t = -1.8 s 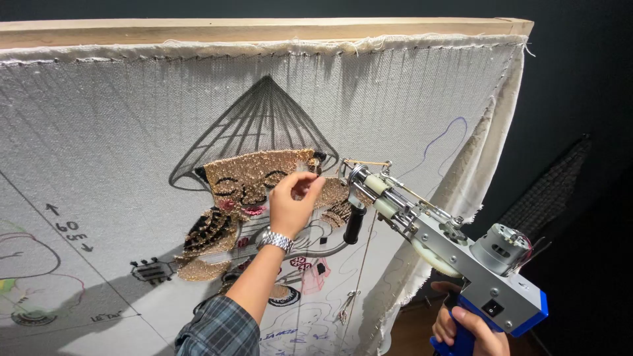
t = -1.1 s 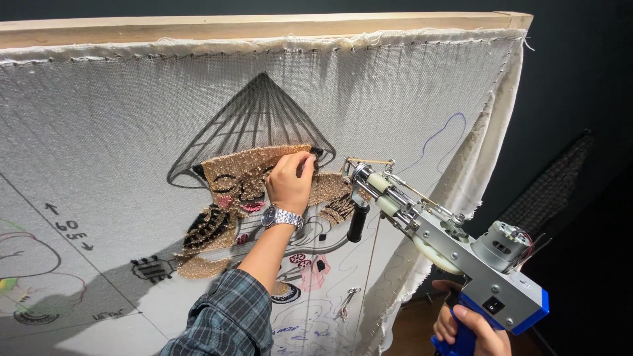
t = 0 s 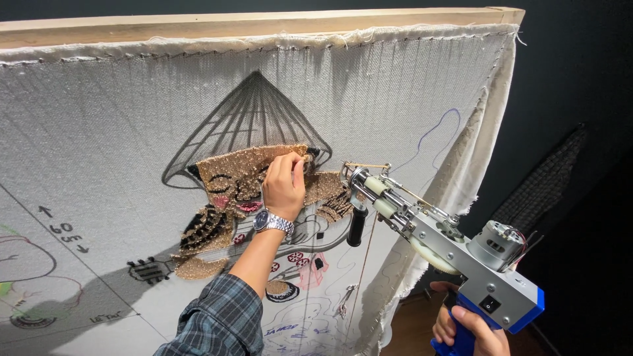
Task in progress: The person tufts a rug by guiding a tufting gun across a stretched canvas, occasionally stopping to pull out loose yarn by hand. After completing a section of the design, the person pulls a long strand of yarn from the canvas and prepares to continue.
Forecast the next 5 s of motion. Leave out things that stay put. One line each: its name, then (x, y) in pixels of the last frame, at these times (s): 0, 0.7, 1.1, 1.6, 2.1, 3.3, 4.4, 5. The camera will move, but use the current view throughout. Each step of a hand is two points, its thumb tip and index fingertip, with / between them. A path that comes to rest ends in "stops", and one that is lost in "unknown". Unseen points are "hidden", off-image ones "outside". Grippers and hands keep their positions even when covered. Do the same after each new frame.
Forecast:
left hand: (300, 161)/(298, 159) (303, 162)/(297, 158) (303, 160)/(301, 153) (297, 166)/(296, 164) (304, 168)/(301, 160) (309, 174)/(302, 173) (311, 166)/(306, 166) (309, 166)/(305, 166)

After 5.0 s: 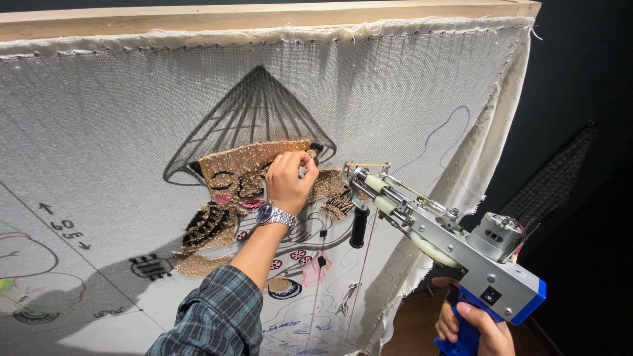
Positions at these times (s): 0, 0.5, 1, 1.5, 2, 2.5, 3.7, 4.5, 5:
silver and blue tufting gun: (452, 245) (446, 243) (448, 244) (429, 243) (426, 241) (425, 240) (388, 236) (392, 233) (394, 234)
left hand: (312, 162)/(307, 163) (325, 181)/(304, 172) (313, 186)/(315, 181) (358, 234)/(353, 213) (361, 219)/(354, 221) (359, 222)/(353, 227) (331, 200)/(326, 199) (334, 196)/(329, 194) (335, 196)/(331, 194)
right hand: (460, 305)/(440, 282) (455, 303)/(434, 281) (457, 303)/(436, 281) (440, 301)/(421, 281) (436, 298)/(416, 277) (434, 293)/(417, 278) (380, 278)/(378, 275) (383, 273)/(378, 269) (386, 274)/(380, 271)

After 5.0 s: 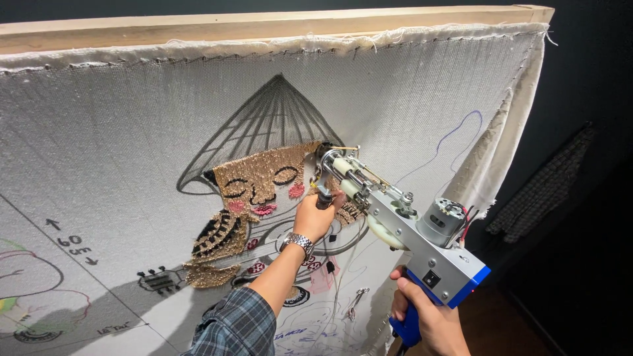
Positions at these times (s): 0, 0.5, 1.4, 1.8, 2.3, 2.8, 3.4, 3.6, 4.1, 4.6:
silver and blue tufting gun: (408, 237) (432, 237) (442, 247) (438, 247) (416, 240) (405, 240) (405, 236) (406, 236) (410, 236) (443, 240)
left hand: (345, 199)/(340, 196) (363, 213)/(361, 207) (373, 225)/(371, 225) (371, 225)/(370, 226) (356, 212)/(355, 209) (345, 207)/(344, 204) (343, 201)/(342, 198) (345, 201)/(345, 199) (348, 198)/(345, 195) (366, 213)/(369, 213)
right hand: (401, 280)/(394, 276) (439, 291)/(419, 274) (451, 303)/(430, 285) (448, 302)/(426, 284) (416, 291)/(405, 269) (404, 287)/(394, 277) (404, 283)/(393, 275) (404, 283)/(397, 277) (406, 283)/(398, 276) (454, 300)/(428, 275)

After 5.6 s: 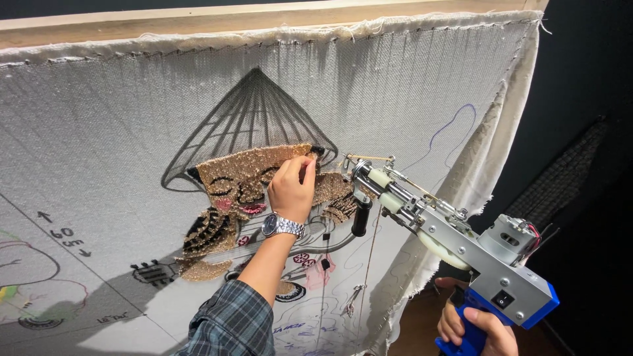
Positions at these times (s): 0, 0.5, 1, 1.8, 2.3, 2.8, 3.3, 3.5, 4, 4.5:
silver and blue tufting gun: (459, 249) (441, 252) (428, 258) (424, 255) (415, 247) (400, 241) (396, 243) (395, 244) (393, 245) (388, 240)
left hand: (313, 162)/(308, 164) (329, 213)/(321, 210) (362, 236)/(357, 223) (357, 229)/(357, 224) (352, 224)/(350, 219) (344, 213)/(342, 208) (332, 209)/(332, 207) (332, 209)/(331, 206) (334, 205)/(331, 213) (316, 209)/(319, 200)
right hand: (471, 308)/(444, 283) (453, 317)/(428, 288) (439, 320)/(418, 294) (434, 319)/(412, 288) (421, 307)/(404, 283) (398, 294)/(392, 270) (392, 297)/(382, 287) (390, 296)/(381, 286) (387, 294)/(384, 280) (382, 295)/(371, 285)

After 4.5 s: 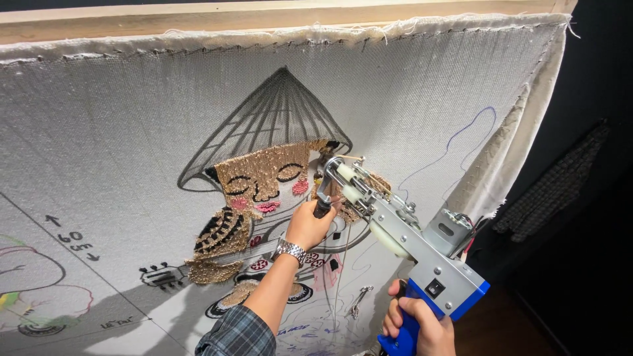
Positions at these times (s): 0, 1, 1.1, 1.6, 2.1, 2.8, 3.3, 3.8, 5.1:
silver and blue tufting gun: (410, 244) (414, 241) (414, 240) (413, 242) (433, 247) (474, 257) (478, 259) (474, 259) (472, 259)
left hand: (335, 209)/(337, 200) (338, 203)/(338, 197) (338, 204)/(338, 197) (340, 202)/(336, 197) (360, 209)/(358, 197) (382, 221)/(379, 210) (333, 170)/(328, 172) (348, 188)/(333, 188) (335, 171)/(332, 166)
right hand: (405, 301)/(393, 289) (408, 298)/(391, 283) (408, 297)/(394, 284) (407, 297)/(397, 287) (434, 311)/(411, 281) (486, 326)/(449, 287) (491, 326)/(456, 289) (488, 327)/(452, 292) (490, 332)/(452, 292)

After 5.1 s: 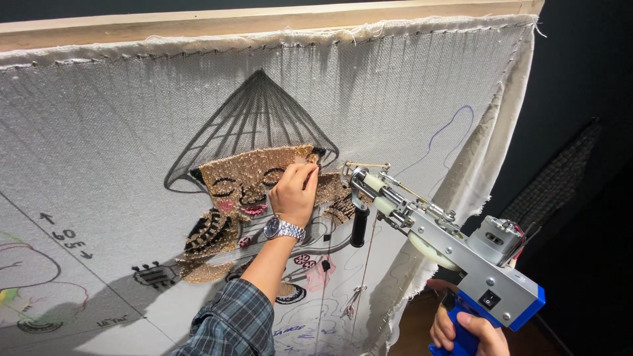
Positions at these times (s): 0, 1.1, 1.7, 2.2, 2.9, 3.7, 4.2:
silver and blue tufting gun: (450, 251) (458, 255) (455, 254) (455, 255) (450, 256) (433, 256) (431, 255)
left hand: (316, 171)/(313, 167) (318, 170)/(314, 168) (324, 169)/(315, 166) (321, 181)/(318, 178) (315, 175)/(311, 175) (372, 241)/(360, 239) (366, 232)/(360, 234)
right hand: (467, 319)/(433, 285) (475, 325)/(442, 287) (472, 325)/(439, 289) (473, 326)/(441, 289) (469, 327)/(435, 291) (451, 325)/(421, 288) (451, 325)/(421, 286)

